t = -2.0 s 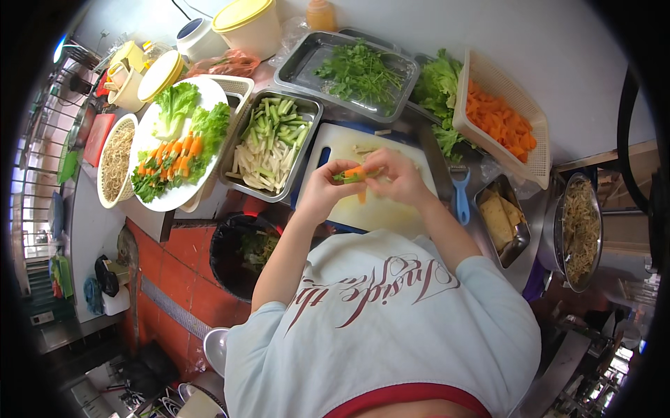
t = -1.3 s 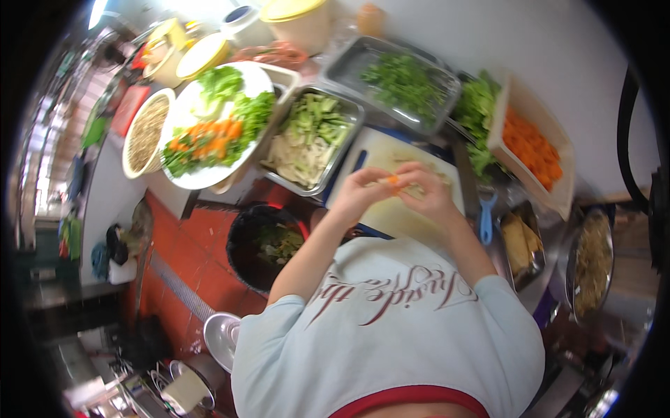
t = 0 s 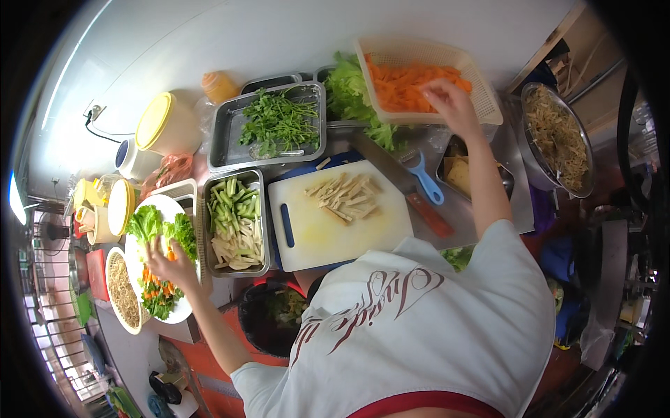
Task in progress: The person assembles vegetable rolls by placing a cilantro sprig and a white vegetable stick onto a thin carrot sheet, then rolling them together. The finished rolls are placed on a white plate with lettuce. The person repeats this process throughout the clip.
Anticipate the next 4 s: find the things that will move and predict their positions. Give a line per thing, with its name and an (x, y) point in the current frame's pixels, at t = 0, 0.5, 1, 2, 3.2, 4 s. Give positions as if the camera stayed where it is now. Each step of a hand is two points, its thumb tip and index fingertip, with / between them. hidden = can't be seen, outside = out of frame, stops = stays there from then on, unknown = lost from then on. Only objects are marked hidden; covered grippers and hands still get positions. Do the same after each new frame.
thin orange carrot sheet: hidden hidden hidden (345, 220) (324, 227) (326, 227)
beige food strip: (323, 163) (323, 163) (323, 163) (323, 163) (324, 163) (316, 229)
left hand: (170, 241)/(158, 237) (268, 241)/(256, 232) (293, 237)/(285, 228) (344, 228)/(333, 202) (334, 231)/(333, 226) (325, 232)/(312, 216)
right hand: (426, 96)/(422, 90) (415, 86)/(415, 81) (399, 86)/(393, 78) (350, 224)/(334, 218) (330, 162)/(323, 155) (331, 220)/(329, 218)

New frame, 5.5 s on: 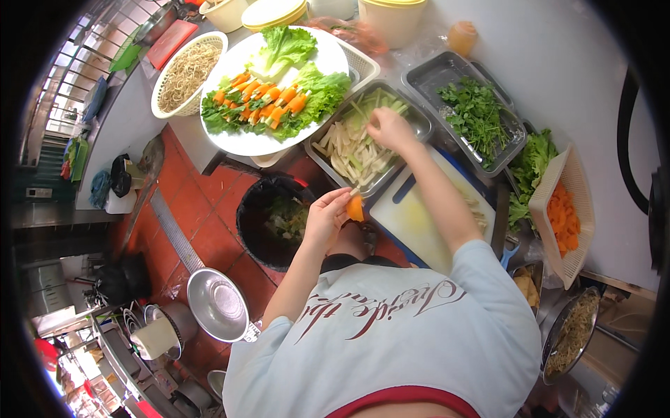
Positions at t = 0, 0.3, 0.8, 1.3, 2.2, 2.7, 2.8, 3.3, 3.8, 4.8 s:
thin orange carrot sheet: (355, 208) (346, 208) (323, 221) (330, 213) (401, 211) (427, 224) (428, 225) (423, 224) (432, 228) (402, 224)
beige food strip: (355, 191) (344, 192) (316, 209) (321, 203) hidden hidden hidden hidden hidden hidden
pale green vegetable sticks: hidden hidden hidden hidden (400, 193) (447, 212) (441, 215) (428, 209) (427, 212) (403, 207)
small carrot strip: hidden hidden hidden hidden hidden hidden hidden hidden (440, 218) (406, 212)
left hand: (346, 194)/(350, 190) (338, 196)/(343, 192) (315, 210)/(321, 206) (323, 202)/(330, 197) (393, 191)/(396, 182) (432, 208)/(437, 203) (432, 210)/(438, 204) (426, 217)/(432, 202) (438, 226)/(445, 207) (403, 219)/(407, 201)
right hand: (369, 126)/(377, 123) (358, 114)/(360, 104) (345, 135)/(352, 131) (351, 136)/(353, 131) (408, 194)/(408, 189) (451, 215)/(456, 201) (498, 205)/(503, 195) (554, 183)/(556, 179) (446, 225)/(450, 215) (491, 123)/(492, 123)

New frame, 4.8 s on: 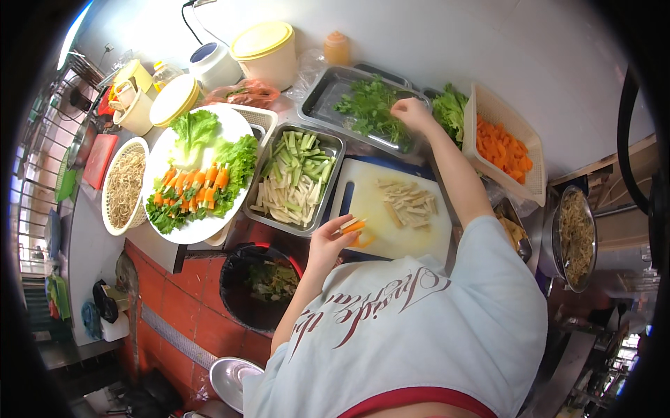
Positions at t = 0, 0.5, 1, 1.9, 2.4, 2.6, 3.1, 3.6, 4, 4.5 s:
thin orange carrot sheet: (356, 238) (342, 247) (337, 245) (345, 248) (350, 209) (350, 212) (389, 170) (400, 140) (397, 142) (385, 161)
pale green vegetable sticks: (350, 224) (336, 231) (330, 230) (338, 236) hidden hidden hidden hidden hidden hidden
small carrot strip: (355, 227) (337, 235) (333, 234) (340, 238) (353, 195) (354, 193) (398, 155) (413, 132) (411, 134) (400, 156)
cilantro sprig: hidden (392, 76) (410, 40) (394, 121) (400, 115) (399, 126) (401, 170) (420, 125) (416, 137) (405, 130)
left hand: (354, 234)/(351, 217) (338, 240)/(336, 224) (335, 239)/(332, 223) (341, 243)/(339, 229) (342, 196)/(347, 186) (344, 191)/(349, 184) (388, 155)/(393, 147) (408, 125)/(407, 122) (404, 129)/(407, 127) (395, 149)/(399, 147)
right hand: (394, 110)/(394, 109) (405, 81)/(404, 80) (410, 60)/(405, 60) (400, 100)/(401, 101) (406, 89)/(402, 87) (405, 99)/(402, 98) (405, 127)/(403, 126) (471, 106)/(471, 104) (446, 121)/(447, 121) (427, 129)/(425, 123)

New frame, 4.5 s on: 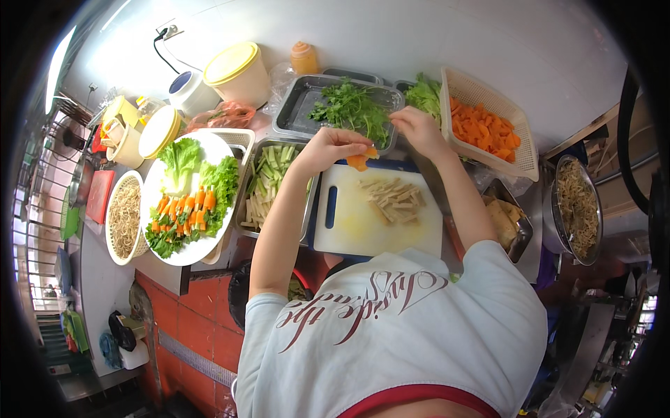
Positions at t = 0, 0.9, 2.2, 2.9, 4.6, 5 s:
thin orange carrot sheet: (357, 161) (352, 137) (349, 218) (335, 201) (345, 211) (343, 209)
cilantro sprig: (375, 127) (355, 118) (330, 215) (319, 216) (323, 218) (327, 216)
left hand: (365, 148)/(370, 145) (358, 121)/(352, 115) (344, 205)/(346, 198) (334, 209)/(329, 202) (344, 213)/(339, 199) (344, 216)/(337, 201)
right hand: (397, 122)/(395, 116) (411, 104)/(411, 104) (354, 173)/(349, 197) (340, 201)/(334, 194) (354, 209)/(345, 200) (352, 211)/(344, 200)

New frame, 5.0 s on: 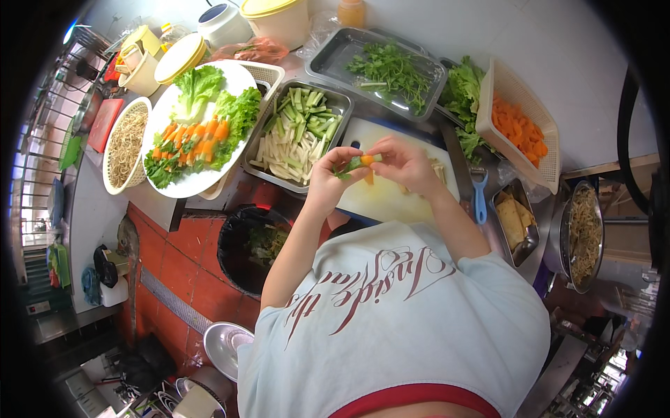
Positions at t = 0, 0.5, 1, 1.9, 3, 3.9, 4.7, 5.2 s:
thin orange carrot sheet: (367, 164) (357, 165) (352, 173) (337, 179) (332, 178) (292, 200) (295, 192) (307, 186)
pale green vegetable sticks: (375, 158) (364, 160) (360, 171) hidden hidden hidden (290, 193) (307, 185)
cilantro sprig: (349, 167) (332, 172) (329, 177) (318, 183) (313, 183) hidden hidden (295, 195)
white vegetable stick: hidden hidden hidden hidden hidden hidden (300, 142) (314, 180)
left hand: (366, 172)/(362, 155) (351, 174)/(350, 154) (348, 185)/(342, 160) (330, 193)/(326, 169) (329, 192)/(320, 170) (291, 212)/(281, 196) (291, 203)/(285, 186) (304, 198)/(299, 180)
right hand: (377, 168)/(371, 154) (384, 171)/(378, 138) (390, 167)/(381, 150) (401, 184)/(409, 173) (407, 175)/(409, 168) (330, 145)/(327, 142) (314, 135)/(312, 133) (329, 170)/(323, 165)

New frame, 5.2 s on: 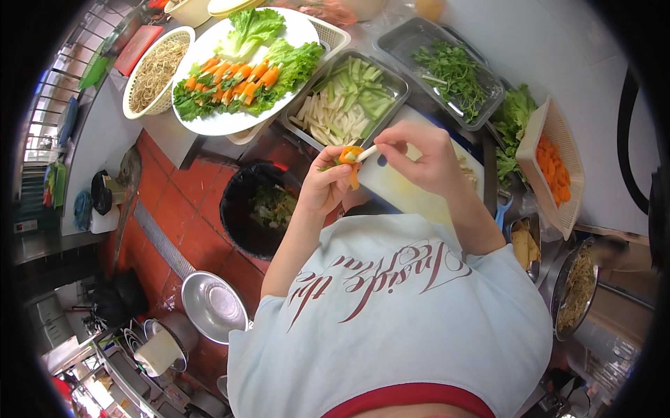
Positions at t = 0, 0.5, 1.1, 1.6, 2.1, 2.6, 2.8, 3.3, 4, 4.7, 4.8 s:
thin orange carrot sheet: (351, 158) (355, 154) (359, 153) (364, 151) (366, 151) stops
pale green vegetable sticks: (351, 156) (360, 142) (365, 144) (369, 139) (371, 139) (374, 139) stops
cilantro sprig: (335, 163) (337, 156) (338, 156) (340, 153) (342, 153) (343, 150) (345, 152) (345, 150) stops
white vegetable stick: (367, 153) (373, 145) (376, 149) (381, 144) (378, 145) (377, 138) (381, 146) (382, 144) (379, 151) (377, 148) (374, 149)
left hand: (344, 168)/(344, 149) (345, 155)/(350, 147) (349, 152)/(354, 147) (350, 149)/(354, 148) (353, 149)/(356, 148) (353, 145)/(354, 144) (356, 147)/(358, 146) (357, 147)/(362, 145) (360, 147)/(366, 145) (358, 141)/(365, 140) (355, 140)/(362, 140)
right hand: (386, 148)/(382, 141) (394, 143)/(393, 135) (399, 145)/(396, 138) (399, 145)/(403, 139) (397, 144)/(391, 136) (395, 141)/(391, 134) (397, 143)/(392, 137) (393, 143)/(395, 137) (386, 151)/(390, 147) stops

